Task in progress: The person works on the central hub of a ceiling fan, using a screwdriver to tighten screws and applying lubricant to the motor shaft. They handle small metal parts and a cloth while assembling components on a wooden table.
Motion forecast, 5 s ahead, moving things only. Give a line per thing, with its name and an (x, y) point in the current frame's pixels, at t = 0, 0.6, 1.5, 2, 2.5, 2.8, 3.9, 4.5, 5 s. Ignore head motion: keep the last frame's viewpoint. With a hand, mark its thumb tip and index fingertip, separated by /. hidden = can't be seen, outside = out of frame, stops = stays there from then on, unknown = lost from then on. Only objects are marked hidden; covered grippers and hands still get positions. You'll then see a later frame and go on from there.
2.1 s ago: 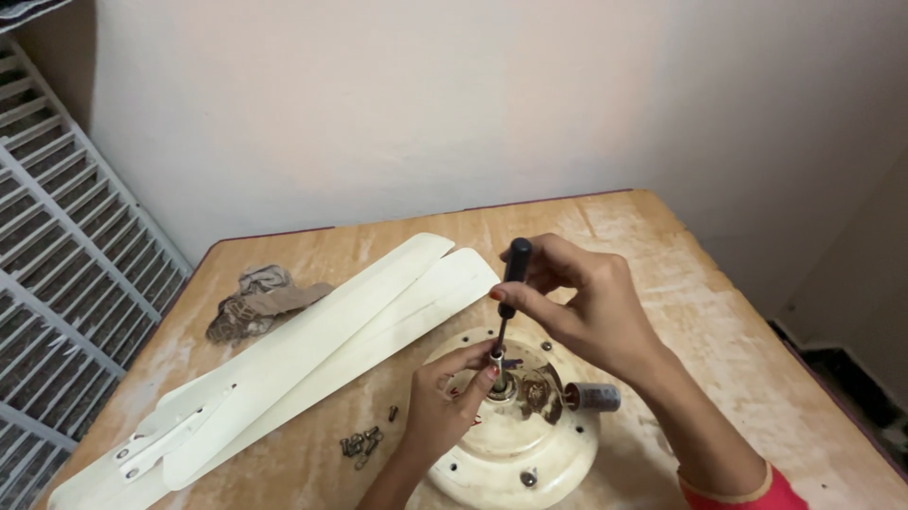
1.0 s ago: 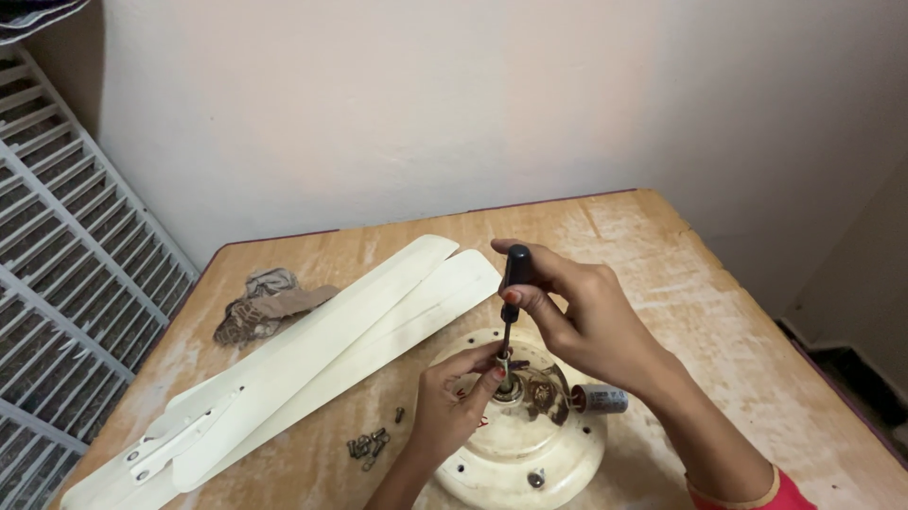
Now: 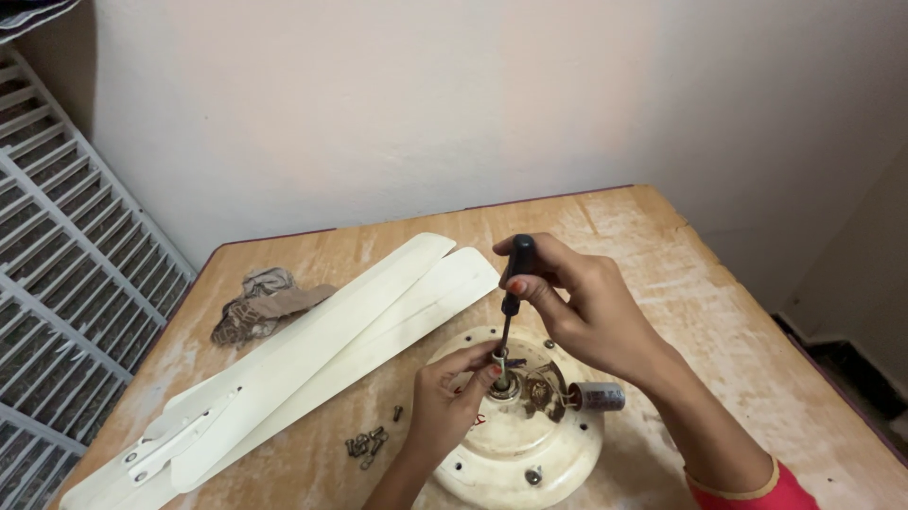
black-handled screwdriver: (512, 296) (495, 314) (627, 354) (619, 357) (626, 370) stops
off-white plastic capacitor bracket: hidden hidden hidden hidden (707, 449) (707, 449) (721, 469) (562, 334) (570, 343)
small metal screw: hidden hidden hidden hidden hidden (699, 418) (706, 341) (612, 288) (586, 342)
left hand: (498, 368)/(498, 342) (498, 368)/(497, 343) (504, 370)/(505, 344) (498, 362)/(494, 336) (486, 371)/(491, 350) (468, 387)/(479, 370) (682, 451)/(680, 450) (531, 314)/(533, 299) (559, 345)/(547, 312)
right hand: (509, 281)/(498, 247) (494, 307)/(476, 269) (621, 361)/(632, 357) (611, 373)/(631, 364) (663, 358)/(670, 358) (713, 395)/(697, 380) (714, 350)/(712, 342) (628, 302)/(618, 293) (602, 344)/(587, 333)

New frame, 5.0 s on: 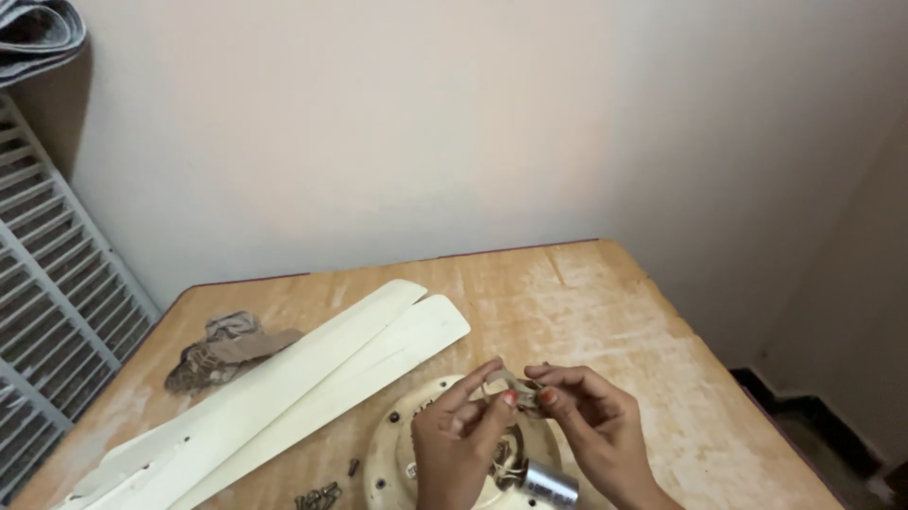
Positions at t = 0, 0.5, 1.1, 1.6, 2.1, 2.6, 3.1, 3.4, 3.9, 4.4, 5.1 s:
off-white plastic capacitor bracket: (514, 392) (512, 413) (499, 408) (503, 414) (506, 417) (511, 417) (522, 402) (495, 435) outside (510, 444) (461, 446)
silver cylindrical capacitor: (549, 484) (549, 484) (549, 484) (549, 484) (549, 484) (549, 484) (549, 484) (549, 484) (534, 426) (523, 385) (504, 376)
left hand: (507, 395)/(498, 361) (525, 424)/(513, 381) (514, 418)/(493, 386) (509, 423)/(499, 391) (508, 426)/(500, 394) (517, 425)/(510, 397) (422, 398)/(433, 351) (444, 409)/(459, 387) (445, 404)/(458, 392) (451, 411)/(455, 390) (454, 411)/(449, 389)
right hand: (551, 395)/(537, 384) (552, 399)/(537, 395) (549, 414)/(540, 405) (539, 422)/(531, 415) (543, 422)/(535, 412) (543, 414)/(542, 377) (546, 405)/(541, 377) (523, 434)/(511, 401) outside (530, 435)/(515, 424) (497, 443)/(482, 409)

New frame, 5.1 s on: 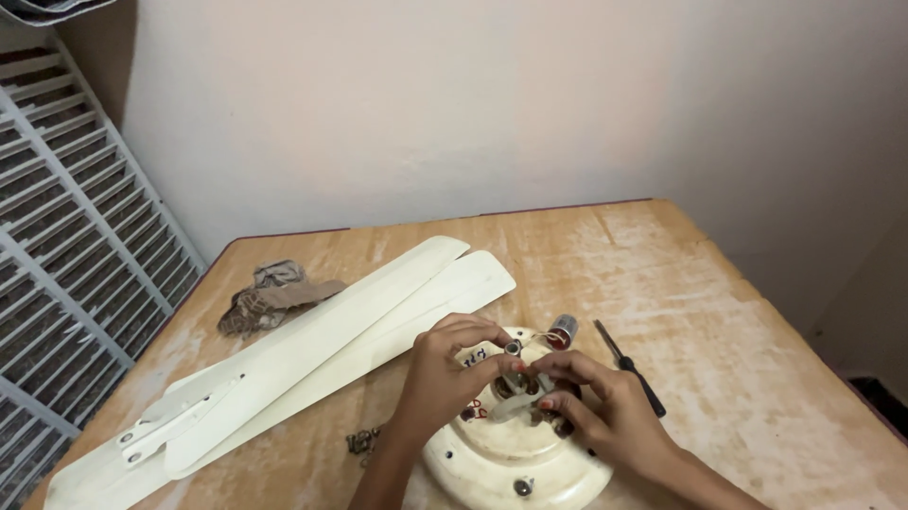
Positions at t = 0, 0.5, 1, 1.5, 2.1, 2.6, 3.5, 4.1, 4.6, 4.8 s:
off-white plastic capacitor bracket: (521, 399) (513, 388) (509, 384) (500, 388) (503, 385) stops
left hand: (513, 365)/(506, 343) (512, 368)/(503, 347) (506, 363)/(505, 340) (513, 411)/(505, 344) (509, 394)/(503, 347) (509, 394)/(510, 342) (512, 411)/(492, 370) (518, 399)/(499, 375) stops
right hand: (554, 399)/(538, 365) (546, 385)/(536, 354) (539, 379)/(534, 358) (536, 385)/(530, 362) stops

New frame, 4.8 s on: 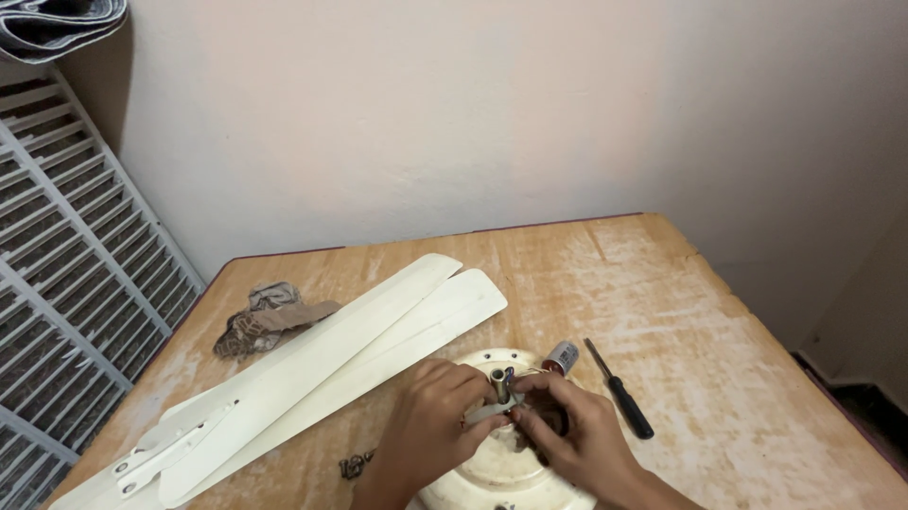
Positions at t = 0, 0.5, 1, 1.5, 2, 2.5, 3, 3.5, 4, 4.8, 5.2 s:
left hand: (501, 426)/(482, 401) (498, 419)/(480, 375) (495, 413)/(482, 368) (492, 417)/(484, 384) (489, 421)/(486, 388) (496, 410)/(488, 395) (495, 408)/(489, 397) (491, 420)/(489, 383) (496, 414)/(490, 386) stops
right hand: (520, 416)/(517, 390) (517, 416)/(516, 384) (515, 410)/(517, 378) (505, 408)/(504, 379) (513, 414)/(511, 389) (519, 414)/(521, 385) (513, 418)/(511, 386) (516, 413)/(517, 379) (515, 426)/(516, 384) (518, 413)/(516, 383) (516, 426)/(519, 410)

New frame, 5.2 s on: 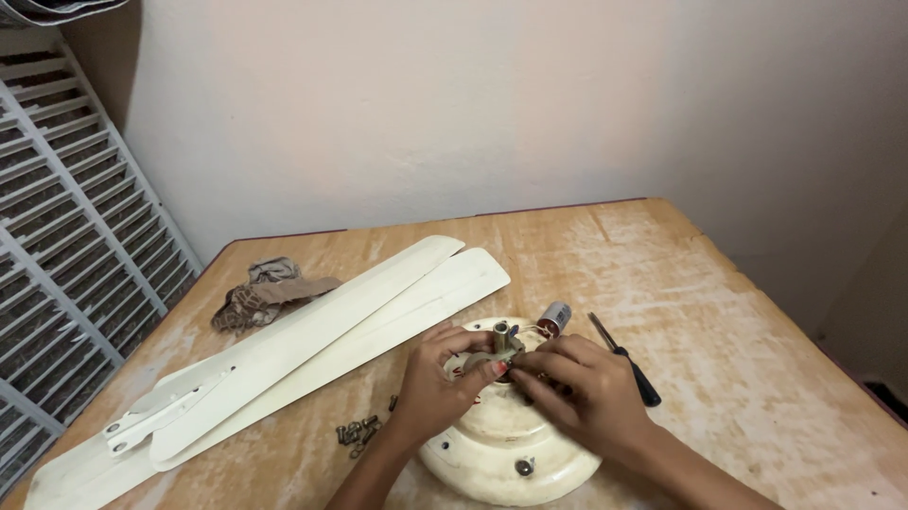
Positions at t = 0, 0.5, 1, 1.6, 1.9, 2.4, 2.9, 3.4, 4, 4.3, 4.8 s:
black-handled screwdriver: (623, 358) (623, 358) (623, 358) (625, 356) (651, 277) (605, 355) (622, 389) (611, 399) (587, 430) stops
right hand: (520, 377)/(523, 361) (516, 388)/(516, 361) (520, 386)/(525, 362) (627, 369)/(636, 358) (672, 298)/(675, 282) (628, 361)/(628, 350) (646, 352)/(624, 366) (623, 401)/(631, 397) (583, 429)/(609, 445) stops

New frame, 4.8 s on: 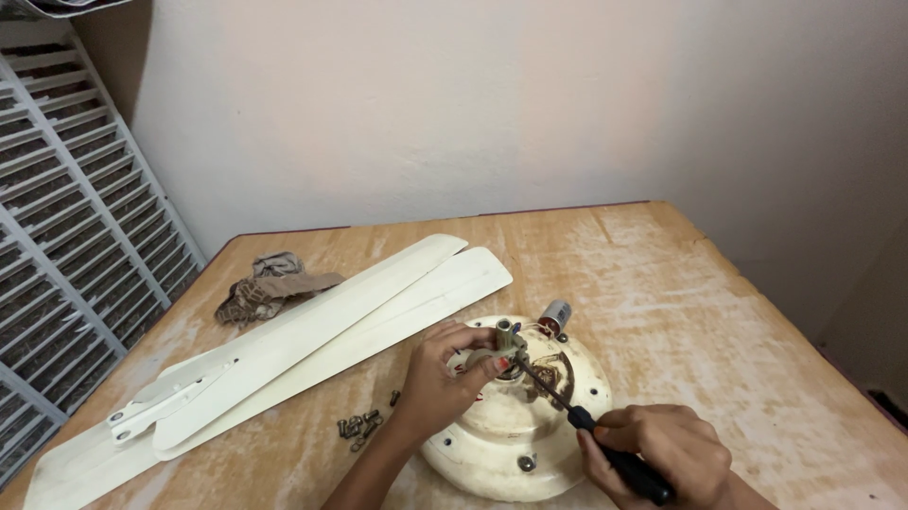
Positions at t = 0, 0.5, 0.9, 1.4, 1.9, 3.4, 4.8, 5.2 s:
right hand: (583, 424)/(605, 439) (580, 423)/(601, 436) (579, 427)/(601, 436) (579, 428)/(599, 439) (578, 453)/(587, 447) (583, 448)/(580, 432) (575, 440)/(580, 425) (582, 443)/(581, 430)

